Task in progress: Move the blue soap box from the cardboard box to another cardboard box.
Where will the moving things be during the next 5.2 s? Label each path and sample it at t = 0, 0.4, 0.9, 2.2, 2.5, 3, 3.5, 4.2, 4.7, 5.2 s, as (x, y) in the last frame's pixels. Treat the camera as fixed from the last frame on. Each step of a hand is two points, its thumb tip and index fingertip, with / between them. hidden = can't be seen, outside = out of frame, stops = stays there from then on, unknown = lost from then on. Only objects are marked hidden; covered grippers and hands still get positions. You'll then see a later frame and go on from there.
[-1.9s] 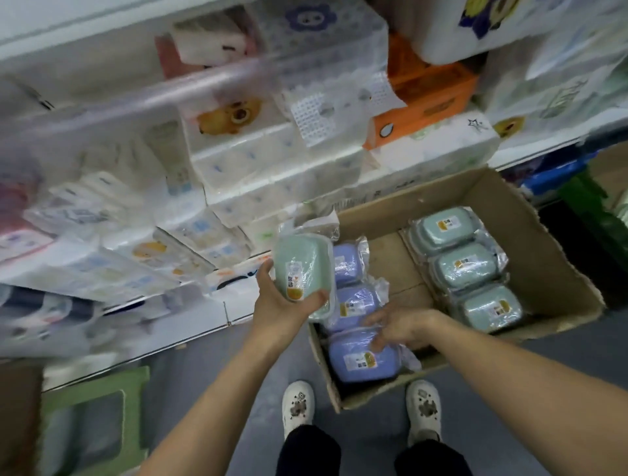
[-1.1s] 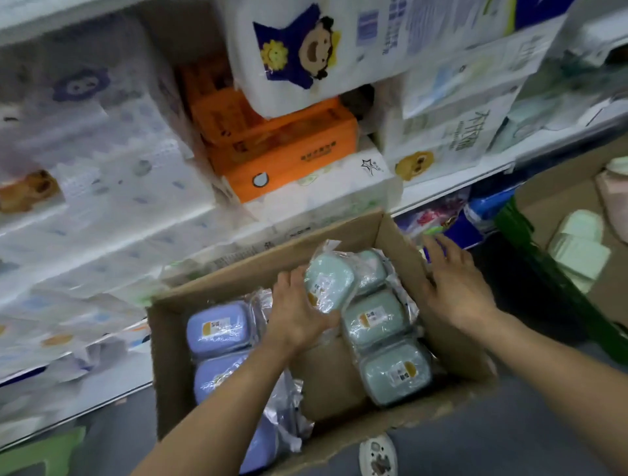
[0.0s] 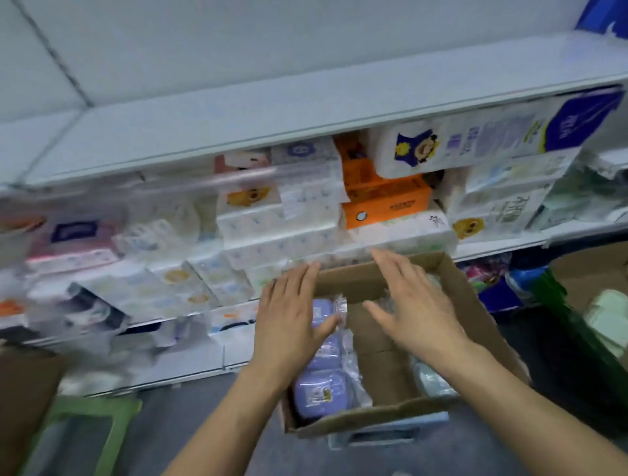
blue soap box: hidden hidden hidden outside outside outside outside (39, 411) (234, 307) (253, 302)
blue soap box: hidden hidden hidden outside outside outside outside (55, 452) (300, 316) (303, 303)
left hand: (338, 314)/(315, 268) outside outside outside outside outside outside (28, 428)/(31, 400) (227, 314)/(228, 299) (244, 300)/(243, 286)
right hand: (363, 298)/(374, 242) (28, 447)/(36, 365) outside outside outside outside outside (91, 430)/(124, 420) (315, 314)/(341, 316) (310, 306)/(329, 315)

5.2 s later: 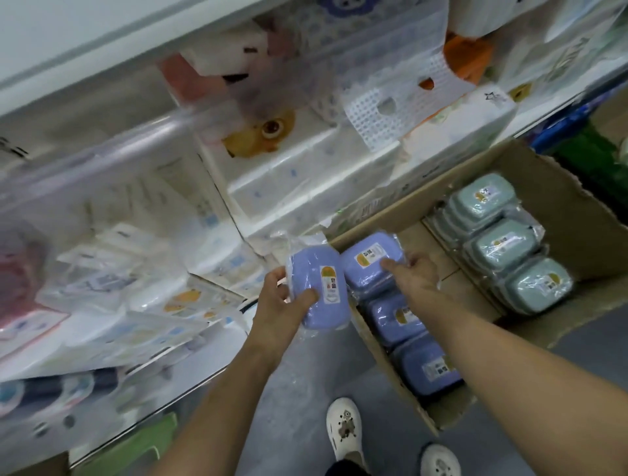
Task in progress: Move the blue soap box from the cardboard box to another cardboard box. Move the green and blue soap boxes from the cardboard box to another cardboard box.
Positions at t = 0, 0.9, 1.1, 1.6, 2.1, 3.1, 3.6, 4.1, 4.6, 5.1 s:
blue soap box: (319, 287) (419, 312) (406, 315) stops
left hand: (314, 292)/(298, 273) (440, 350)/(385, 319) (423, 360)/(392, 315) (395, 396)/(321, 350) outside outside outside outside outside outside
right hand: (379, 260)/(400, 261) (430, 284)/(428, 279) (414, 288)/(417, 283) (402, 333)/(389, 272) outside outside outside outside outside outside

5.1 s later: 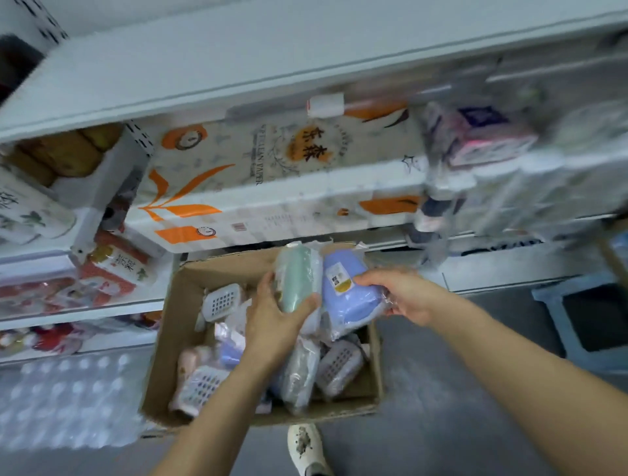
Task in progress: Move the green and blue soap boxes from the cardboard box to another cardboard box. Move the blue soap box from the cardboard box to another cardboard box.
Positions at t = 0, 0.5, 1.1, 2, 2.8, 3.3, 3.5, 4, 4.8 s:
green soap box: (298, 283) outside outside outside outside outside outside stops
blue soap box: (350, 287) outside outside outside outside stops
left hand: (321, 295)/(278, 269) outside outside outside outside outside outside outside (571, 377)/(473, 337)
right hand: (350, 283)/(354, 283) outside outside outside outside outside outside outside (619, 280)/(592, 215)

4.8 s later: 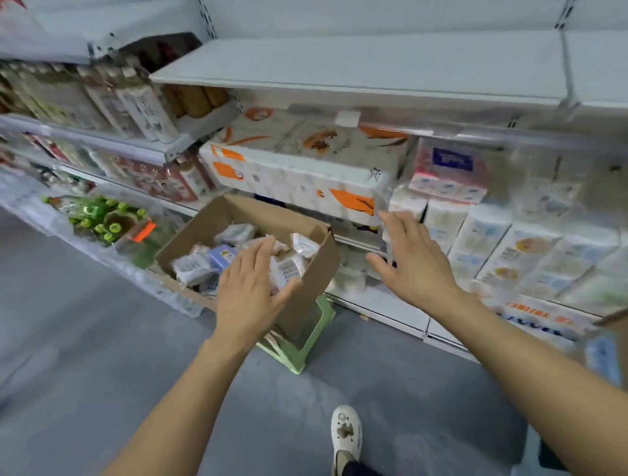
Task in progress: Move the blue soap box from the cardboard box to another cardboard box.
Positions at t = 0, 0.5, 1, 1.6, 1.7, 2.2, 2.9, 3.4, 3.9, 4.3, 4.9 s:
blue soap box: (224, 257) (224, 257) (230, 261) (231, 246) (229, 253) (231, 255) (297, 240) (532, 309) outside outside outside
blue soap box: hidden hidden (237, 284) (237, 284) (237, 284) (235, 285) (339, 253) outside outside outside outside
pale soap box with white slotted base: hidden (237, 264) (237, 286) (274, 252) (278, 244) stops
left hand: (297, 277)/(271, 241) (240, 270)/(228, 249) (221, 265)/(235, 236) (223, 256)/(222, 233) (222, 262)/(224, 240) (224, 265)/(224, 243) (290, 260)/(292, 225) (523, 343)/(520, 276) outside outside outside
right hand: (371, 253)/(381, 212) (290, 243)/(293, 220) (236, 260)/(260, 258) (251, 241)/(266, 246) (245, 265)/(253, 263) (234, 288)/(254, 278) (352, 252)/(368, 263) outside outside outside outside

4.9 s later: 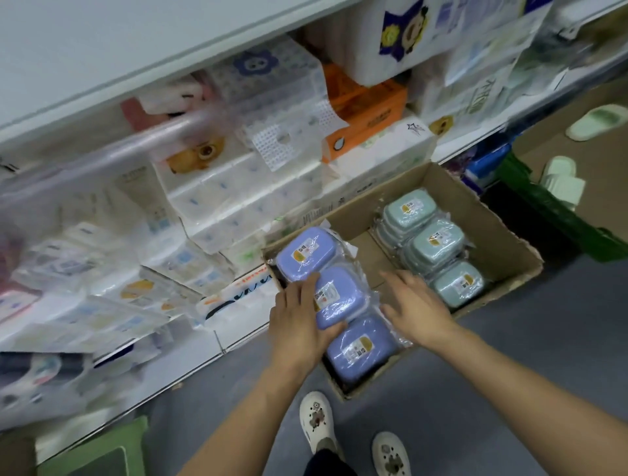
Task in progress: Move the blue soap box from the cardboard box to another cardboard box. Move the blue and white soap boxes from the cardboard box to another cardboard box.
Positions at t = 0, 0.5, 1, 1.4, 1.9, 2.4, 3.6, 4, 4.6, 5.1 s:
left hand: (346, 321)/(315, 275) (356, 318)/(329, 274) (251, 409)/(192, 368) outside outside outside outside outside outside outside
right hand: (383, 302)/(381, 267) (390, 309)/(378, 271) (293, 384)/(283, 311) outside outside outside outside outside outside outside

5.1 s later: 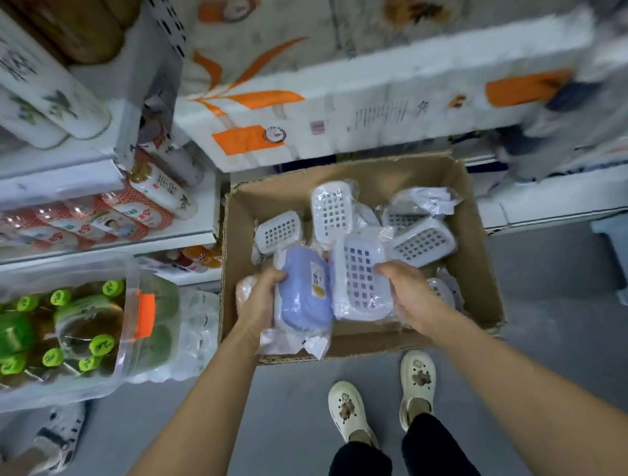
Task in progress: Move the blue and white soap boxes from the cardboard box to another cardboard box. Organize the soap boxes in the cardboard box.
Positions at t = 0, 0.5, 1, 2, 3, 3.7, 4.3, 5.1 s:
blue soap box with white slotted base: (303, 289) (561, 209) outside outside outside outside hidden hidden
blue soap box with white slotted base: (361, 276) outside outside outside outside outside hidden hidden
left hand: (288, 276)/(303, 277) (611, 203)/(528, 191) outside outside outside outside outside (389, 309)/(351, 287)
right hand: (374, 270)/(370, 272) outside outside outside outside outside outside (449, 230)/(423, 200)

